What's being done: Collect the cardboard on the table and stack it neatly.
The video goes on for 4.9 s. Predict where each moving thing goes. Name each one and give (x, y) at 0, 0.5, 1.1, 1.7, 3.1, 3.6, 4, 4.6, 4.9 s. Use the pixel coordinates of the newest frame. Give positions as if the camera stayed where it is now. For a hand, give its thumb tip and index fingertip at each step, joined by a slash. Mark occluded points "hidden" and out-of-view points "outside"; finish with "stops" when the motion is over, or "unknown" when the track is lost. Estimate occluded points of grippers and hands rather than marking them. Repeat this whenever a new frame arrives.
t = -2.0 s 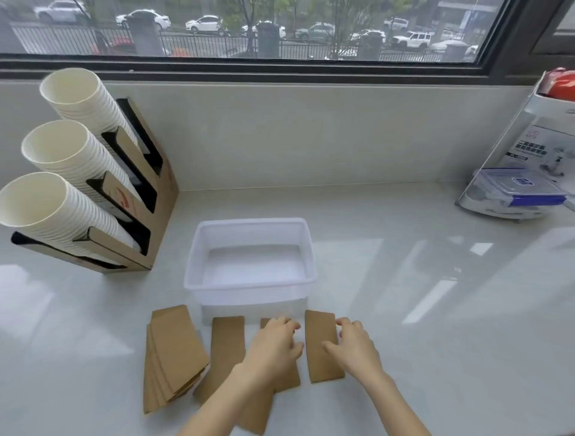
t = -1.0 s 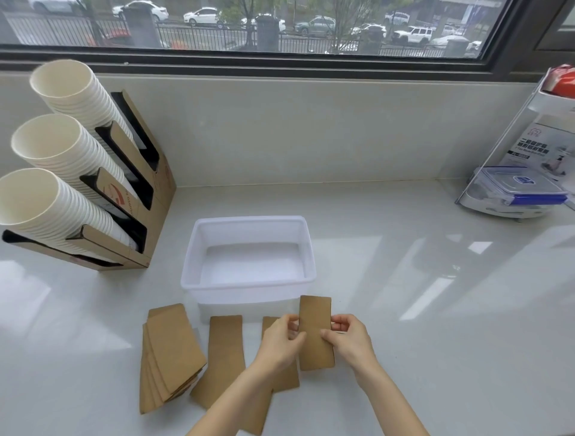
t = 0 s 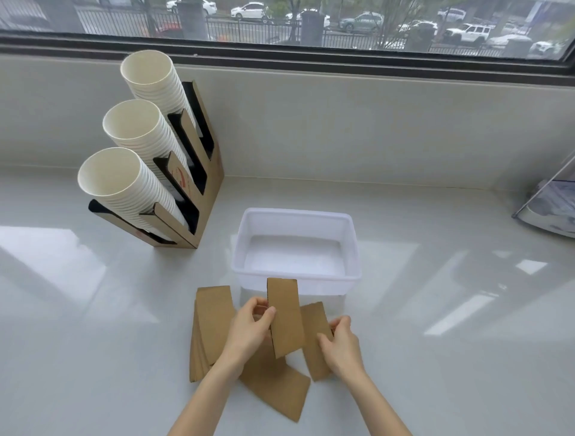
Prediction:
brown cardboard sleeve: (285, 316) (285, 318) (289, 324) (257, 313) hidden hidden hidden hidden hidden
brown cardboard sleeve: (315, 340) (315, 318) (289, 320) (253, 310) hidden hidden hidden hidden hidden
brown cardboard sleeve: (276, 384) (276, 384) (276, 384) (276, 384) (268, 311) (228, 300) (221, 302) (223, 296) (227, 295)
brown cardboard sleeve: (261, 351) (261, 351) (261, 351) (261, 351) (261, 351) (261, 351) (263, 338) (303, 313) (296, 305)
left hand: (272, 304)/(274, 303) (273, 306)/(277, 305) (278, 303)/(280, 297) (234, 293)/(236, 284) (244, 296)/(248, 293) (208, 294)/(204, 284) (202, 295)/(197, 285) (203, 289)/(199, 280) (207, 288)/(202, 279)
right hand: (319, 332)/(330, 328) (324, 308)/(322, 303) (302, 309)/(301, 298) (291, 337)/(293, 326) (286, 299)/(285, 288) (277, 327)/(291, 315) (261, 347)/(291, 329) (329, 311)/(328, 304) (326, 303)/(321, 295)

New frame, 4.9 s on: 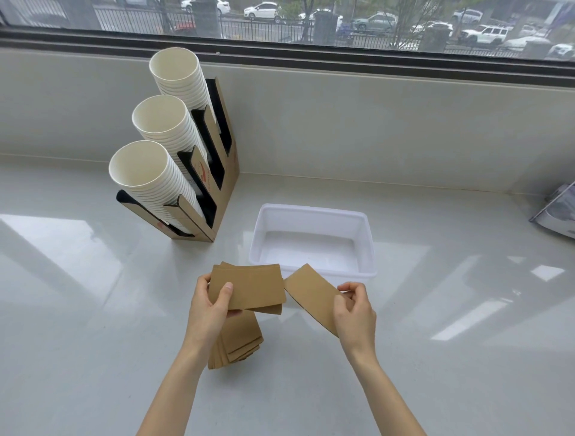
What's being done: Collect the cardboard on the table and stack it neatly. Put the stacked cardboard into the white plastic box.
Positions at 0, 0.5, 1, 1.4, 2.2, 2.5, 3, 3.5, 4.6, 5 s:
brown cardboard sleeve: (315, 298) (291, 298) (281, 305) (294, 304) (331, 328) (332, 326) (313, 296) (263, 299) (229, 311) (229, 312)
stack of brown cardboard sleeves: (234, 331) (234, 331) (234, 331) (234, 331) (234, 331) (234, 331) (234, 331) (234, 331) (225, 318) (225, 316)
left hand: (227, 279)/(222, 270) (248, 282)/(252, 277) (267, 295)/(264, 284) (281, 295)/(277, 284) (306, 331)/(302, 305) (305, 328)/(306, 311) (290, 285)/(291, 280) (253, 277)/(253, 265) (230, 302)/(207, 299) (235, 305)/(217, 298)
right hand: (342, 298)/(337, 289) (313, 298)/(308, 286) (295, 302)/(297, 283) (315, 298)/(314, 273) (348, 336)/(342, 307) (347, 331)/(342, 307) (324, 308)/(322, 298) (273, 288)/(271, 285) (239, 302)/(241, 302) (240, 305)/(236, 309)

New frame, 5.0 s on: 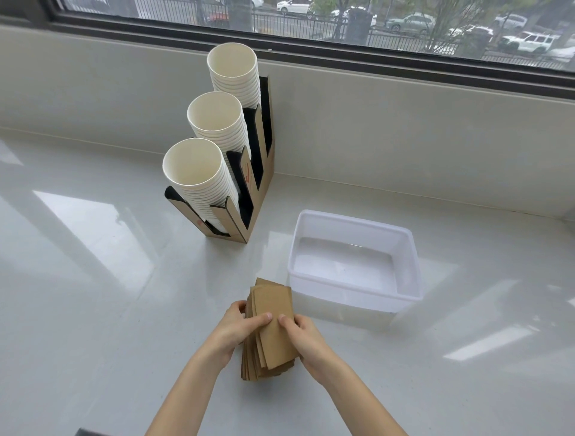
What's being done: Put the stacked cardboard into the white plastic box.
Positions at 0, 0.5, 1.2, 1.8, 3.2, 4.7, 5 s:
stack of brown cardboard sleeves: (269, 330) (266, 334) (295, 332) (339, 349) (329, 353) (339, 340) (340, 341)
left hand: (272, 315)/(251, 303) (276, 326)/(262, 310) (291, 362)/(288, 302) (325, 365)/(328, 303) (324, 371)/(314, 332) (321, 360)/(310, 297) (319, 359)/(320, 310)
right hand: (278, 316)/(271, 318) (276, 321)/(266, 321) (301, 346)/(329, 282) (342, 369)/(356, 311) (337, 371)/(364, 318) (355, 364)/(362, 313) (352, 365)/(362, 311)

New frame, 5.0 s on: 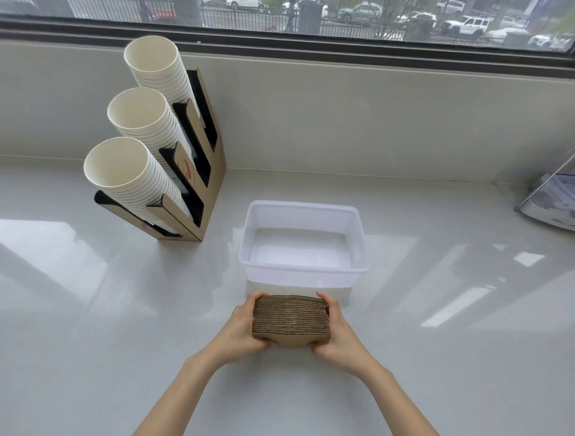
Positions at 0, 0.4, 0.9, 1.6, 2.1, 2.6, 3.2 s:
stack of brown cardboard sleeves: (291, 320) (291, 292) (305, 238) (305, 220) (299, 240) (295, 244) (294, 244)
left hand: (275, 341)/(273, 294) (281, 316)/(270, 275) (288, 249)/(281, 237) (303, 229)/(290, 238) (299, 246)/(292, 258) (293, 249)/(293, 257) (291, 243)/(286, 244)
right hand: (308, 342)/(314, 289) (316, 303)/(328, 249) (326, 233)/(322, 222) (314, 202)/(317, 208) (304, 220)/(308, 226) (300, 224)/(303, 233) (301, 227)/(311, 226)

